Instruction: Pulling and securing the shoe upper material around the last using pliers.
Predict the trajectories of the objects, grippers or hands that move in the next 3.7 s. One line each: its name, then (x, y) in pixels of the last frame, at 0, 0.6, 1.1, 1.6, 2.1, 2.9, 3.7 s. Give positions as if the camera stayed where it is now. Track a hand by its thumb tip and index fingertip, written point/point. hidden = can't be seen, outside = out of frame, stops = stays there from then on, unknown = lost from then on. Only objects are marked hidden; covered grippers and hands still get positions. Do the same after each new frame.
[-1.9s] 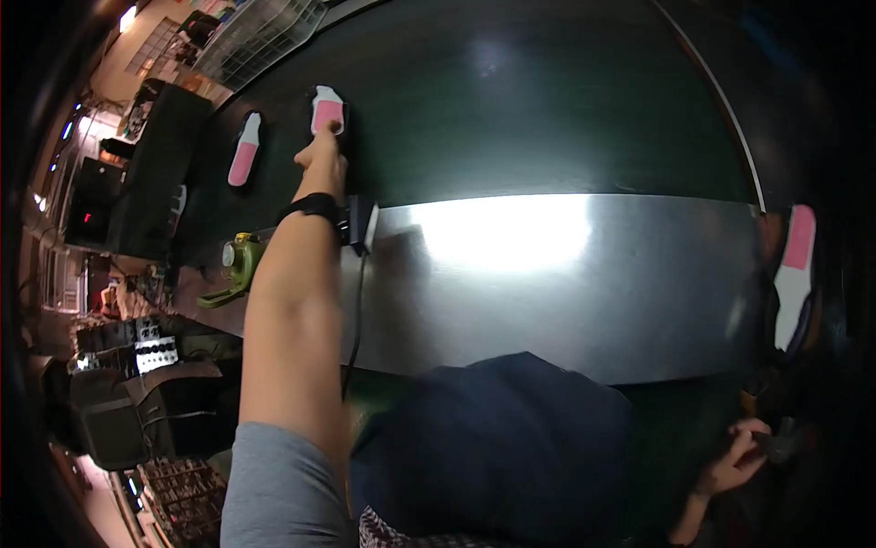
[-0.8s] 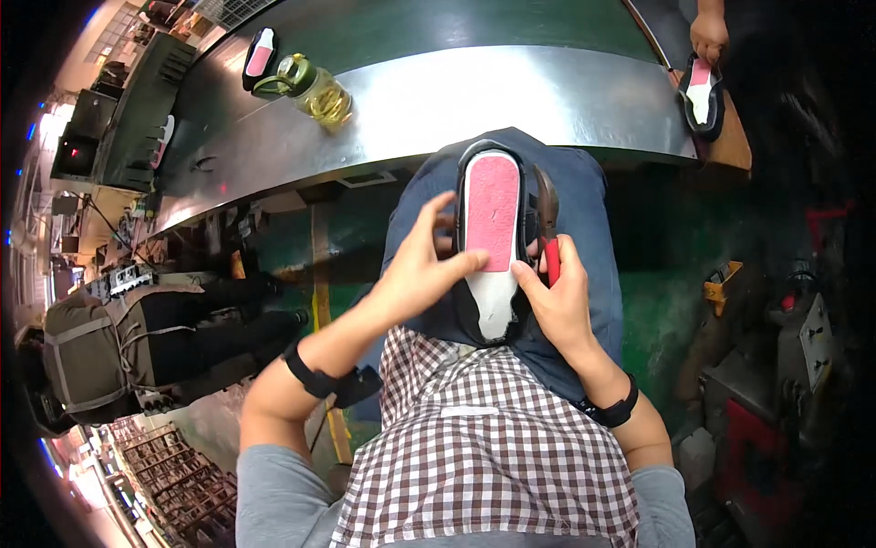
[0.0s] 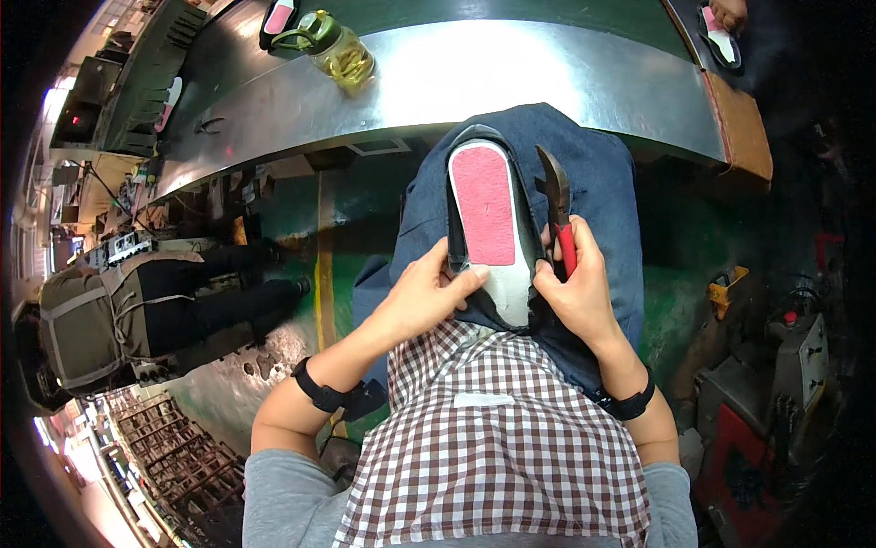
black shoe on last with pink and white insole: (489, 230) (500, 236) (498, 230) (494, 231) (505, 236) (508, 239) (514, 265)
red-handled lasting pliers: (560, 216) (568, 224) (564, 221) (564, 233) (569, 236) (600, 238) (582, 278)
left hand: (478, 271)/(466, 262) (473, 296)/(474, 266) (459, 255)/(459, 238) (489, 294)/(472, 293) (479, 303)/(476, 311) (501, 189)/(506, 133) (492, 208)/(488, 174)
right hand: (542, 263)/(552, 244) (551, 270)/(560, 248) (548, 267)/(556, 245) (533, 278)/(552, 253) (552, 280)/(560, 254) (601, 293)/(588, 267) (613, 374)/(565, 315)

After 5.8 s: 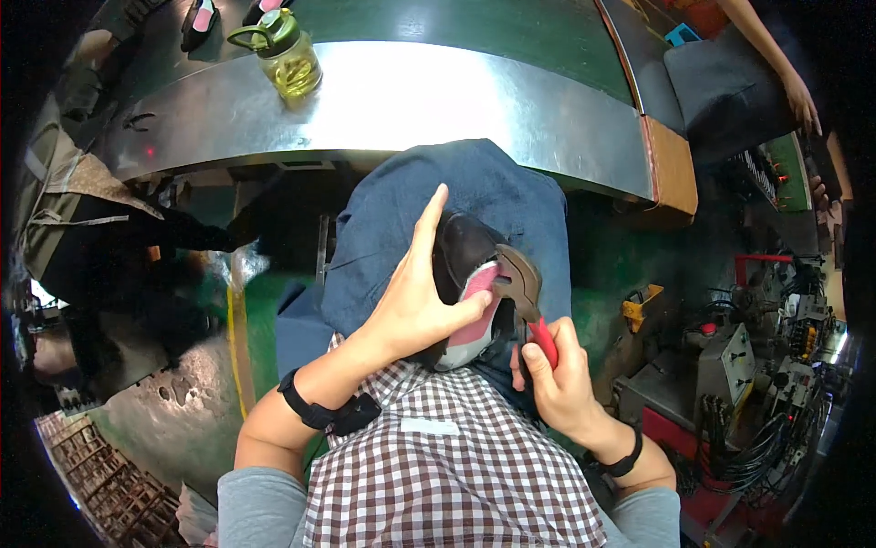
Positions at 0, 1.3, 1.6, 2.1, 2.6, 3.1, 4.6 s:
black shoe on last with pink and white insole: (468, 290) (474, 290) (491, 325) (488, 338) (490, 338) (446, 276) (412, 298)
red-handled lasting pliers: (531, 315) (539, 339) (550, 377) (562, 394) (561, 401) (507, 315) (487, 294)
left hand: (476, 293)/(436, 190) (487, 331)/(417, 215) (499, 365)/(417, 250) (506, 370)/(428, 266) (506, 370)/(443, 270) (466, 315)/(394, 205) (430, 325)/(394, 278)
right hand: (524, 342)/(532, 344) (536, 378)/(519, 363) (524, 403)/(517, 374) (489, 390)/(488, 362) (478, 380)/(469, 346) (494, 355)/(488, 327) (476, 335)/(493, 320)

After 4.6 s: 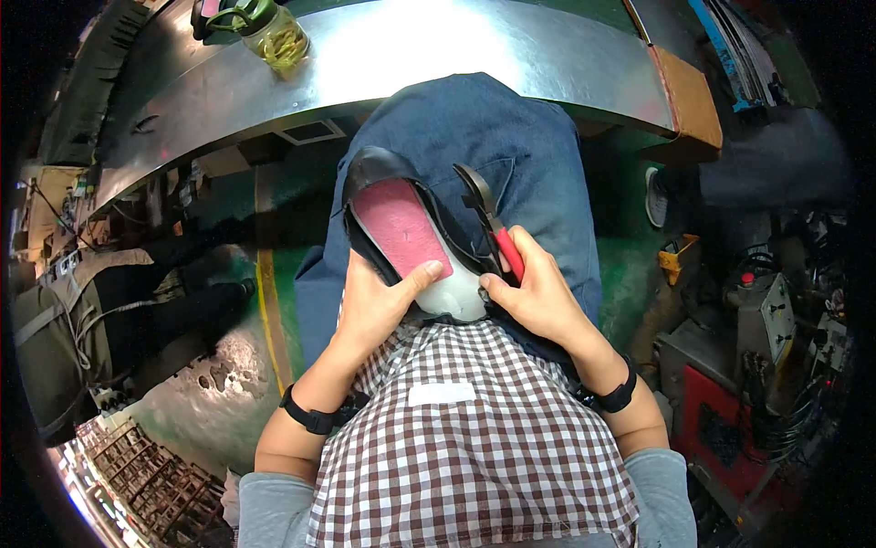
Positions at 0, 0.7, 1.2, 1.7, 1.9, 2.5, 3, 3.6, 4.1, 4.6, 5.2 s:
black shoe on last with pink and white insole: (415, 240) (472, 268) (472, 261) (468, 252) (470, 249) (468, 256) (474, 249) (461, 249) (459, 255) (471, 252) (472, 256)
red-handled lasting pliers: (495, 230) (579, 157) (597, 209) (588, 208) (585, 206) (581, 210) (570, 206) (569, 208) (568, 209) (587, 205) (584, 206)
left hand: (434, 265)/(396, 222) (476, 255)/(499, 233) (490, 228)/(511, 223) (496, 223)/(503, 214) (496, 218)/(510, 209) (487, 230)/(506, 218) (485, 225)/(499, 218) (488, 227)/(500, 220) (498, 228)/(500, 216) (508, 223)/(519, 208) (498, 231)/(514, 218)
right hand: (487, 275)/(505, 258) (543, 223)/(569, 198) (553, 263)/(579, 228) (548, 261)/(573, 229) (550, 259)/(573, 229) (545, 264)/(568, 234) (540, 255)/(562, 228) (538, 253)/(555, 227) (538, 252)/(555, 227) (553, 256)/(573, 228) (551, 258)/(572, 230)

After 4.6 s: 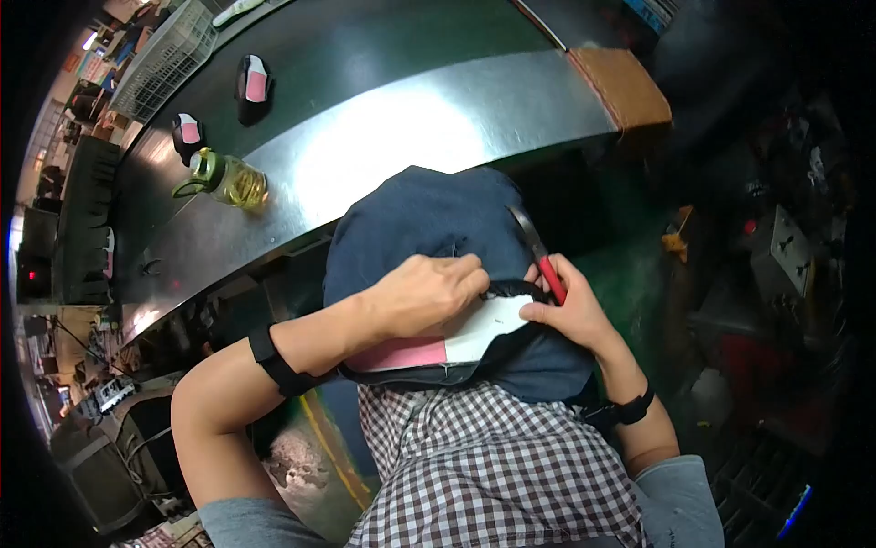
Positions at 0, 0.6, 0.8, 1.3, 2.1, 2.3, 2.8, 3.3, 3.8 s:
red-handled lasting pliers: (539, 255) (536, 258) (537, 258) (534, 259) (532, 261) (530, 257) (513, 262) (529, 265) (535, 260)
left hand: (466, 302)/(471, 287) (457, 313)/(468, 298) (459, 312)/(464, 299) (463, 304)/(466, 293) (458, 306)/(461, 296) (463, 301)/(466, 290) (454, 312)/(443, 295) (466, 306)/(473, 291) (452, 306)/(464, 284)
right hand: (519, 314)/(534, 280) (517, 318)/(533, 282) (517, 318)/(533, 283) (515, 319)/(530, 283) (513, 317)/(529, 283) (514, 315)/(529, 280) (504, 318)/(514, 283) (519, 319)/(530, 286) (519, 320)/(533, 284)

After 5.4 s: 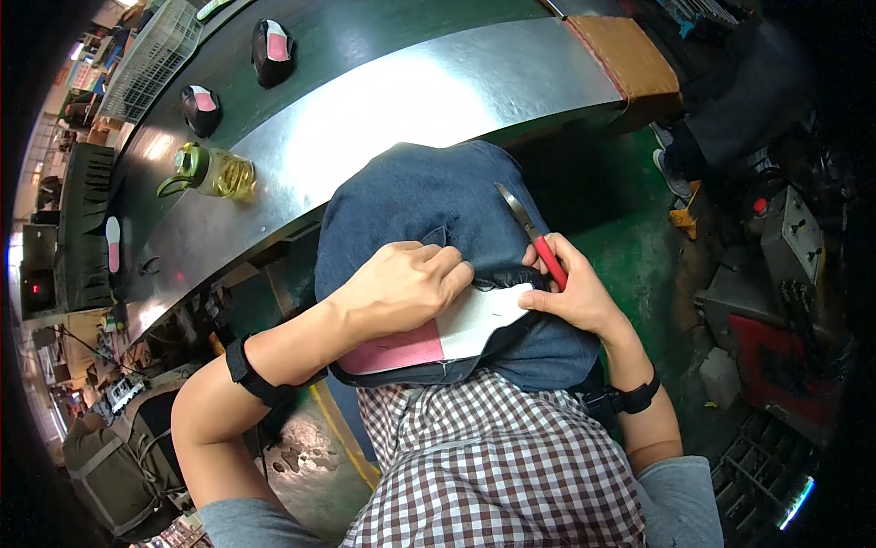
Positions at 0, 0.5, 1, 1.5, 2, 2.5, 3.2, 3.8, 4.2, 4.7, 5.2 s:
left hand: (447, 293)/(454, 275) (471, 305)/(473, 284) (455, 297)/(459, 285) (416, 297)/(413, 265) (440, 283)/(430, 277) (440, 297)/(443, 279) (437, 318)/(437, 305) (439, 302)/(452, 286) (439, 305)/(443, 294) (437, 307)/(441, 294) (449, 312)/(461, 294)

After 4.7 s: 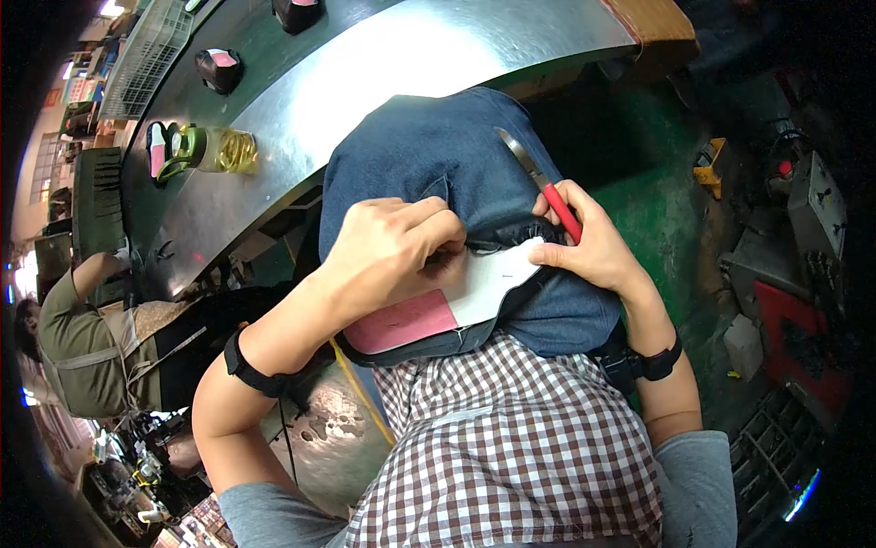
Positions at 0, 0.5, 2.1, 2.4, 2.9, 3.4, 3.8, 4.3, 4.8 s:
black shoe on last with pink and white insole: (445, 299) (446, 298) (452, 301) (441, 231) outside outside outside outside hidden
red-handled lasting pliers: (545, 186) (547, 185) (419, 214) (469, 138) outside (682, 4) (654, 66) (512, 182) (486, 215)
black shoe on last with pink and white insole: (297, 12) (297, 12) (297, 12) (297, 12) (297, 12) outside outside (413, 282) (363, 299)
left hand: (441, 262)/(442, 247) (452, 268)/(464, 247) (365, 291)/(369, 280) (347, 237)/(313, 175) (332, 17)/(293, 31) outside/(296, 8) (242, 74)/(260, 70) (428, 204)/(418, 162) (380, 169)/(389, 156)
right hand: (529, 258)/(545, 214) (529, 260)/(545, 214) (448, 260)/(457, 222) (489, 175)/(492, 148) outside (654, 2)/(658, 3) (637, 105)/(633, 72) (533, 243)/(500, 200) (522, 279)/(490, 248)

